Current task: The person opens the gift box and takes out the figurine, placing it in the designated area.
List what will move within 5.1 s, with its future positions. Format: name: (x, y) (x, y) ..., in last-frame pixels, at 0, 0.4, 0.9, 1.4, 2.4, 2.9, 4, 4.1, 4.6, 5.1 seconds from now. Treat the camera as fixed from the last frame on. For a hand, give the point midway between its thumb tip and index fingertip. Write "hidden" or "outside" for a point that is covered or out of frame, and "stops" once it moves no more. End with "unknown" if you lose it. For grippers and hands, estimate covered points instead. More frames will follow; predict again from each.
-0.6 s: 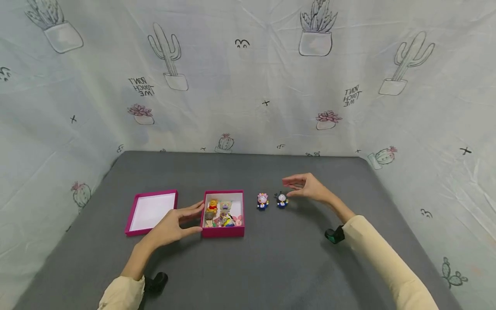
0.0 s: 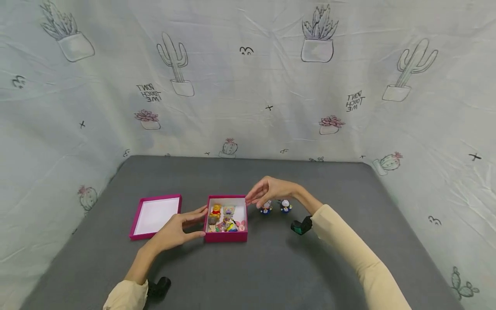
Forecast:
right hand: (249, 205) (232, 209) (218, 216) (217, 221) (219, 217) (228, 210) (227, 226) (227, 227) (225, 229) (220, 227)

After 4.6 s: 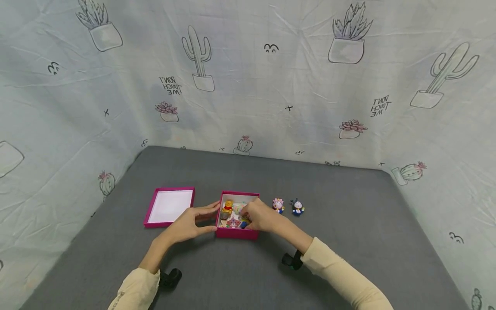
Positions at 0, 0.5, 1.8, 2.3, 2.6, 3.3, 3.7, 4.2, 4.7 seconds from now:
yellow and blue figurine: (244, 223) (242, 220) (253, 212) (268, 209) (290, 206) (322, 207) (329, 209) (320, 207) (318, 208)
right hand: (238, 225) (234, 223) (247, 212) (264, 208) (286, 205) (319, 206) (327, 208) (318, 207) (314, 207)

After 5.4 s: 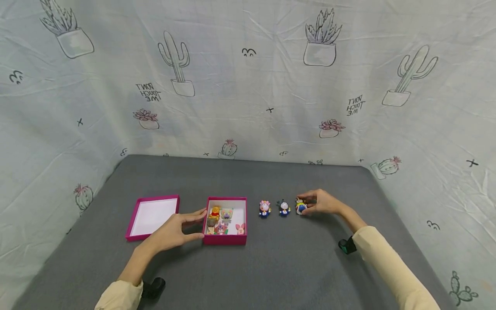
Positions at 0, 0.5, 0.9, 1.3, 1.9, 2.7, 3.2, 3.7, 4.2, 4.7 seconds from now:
right hand: (299, 206) (301, 203) (298, 189) (273, 189) (239, 197) (225, 208) (237, 205) (229, 213) (223, 218) (223, 219)

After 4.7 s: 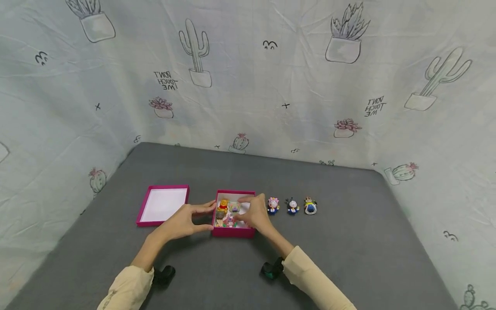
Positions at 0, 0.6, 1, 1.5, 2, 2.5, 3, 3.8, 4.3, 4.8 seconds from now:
cream and lavender animal figurine: (235, 208) (235, 208) (236, 209) (238, 209) (241, 209) (242, 204) (248, 195) (263, 199) (280, 197) (295, 198)
right hand: (233, 212) (234, 215) (234, 216) (234, 216) (236, 214) (236, 206) (241, 200) (258, 202) (276, 201) (290, 202)

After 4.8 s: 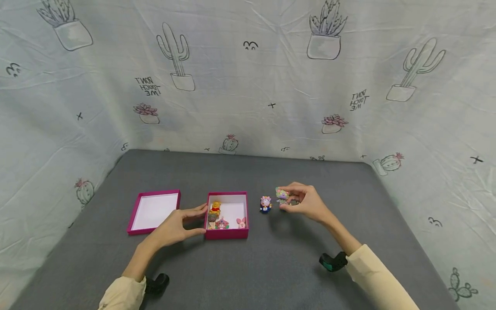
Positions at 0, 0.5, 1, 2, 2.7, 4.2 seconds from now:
cream and lavender animal figurine: (282, 195) (296, 192) (308, 192) (320, 195) (317, 200) (317, 202)
right hand: (278, 200) (292, 197) (306, 196) (319, 199) (316, 203) (313, 192)

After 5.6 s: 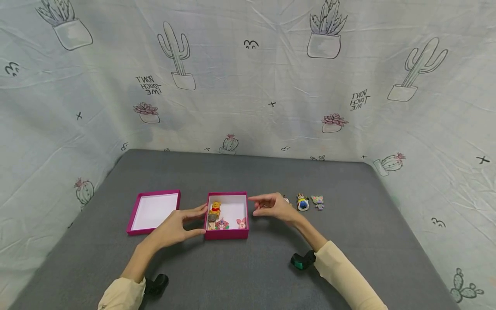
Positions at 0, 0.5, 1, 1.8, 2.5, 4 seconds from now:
right hand: (249, 208) (239, 215) (235, 221) (236, 225) stops

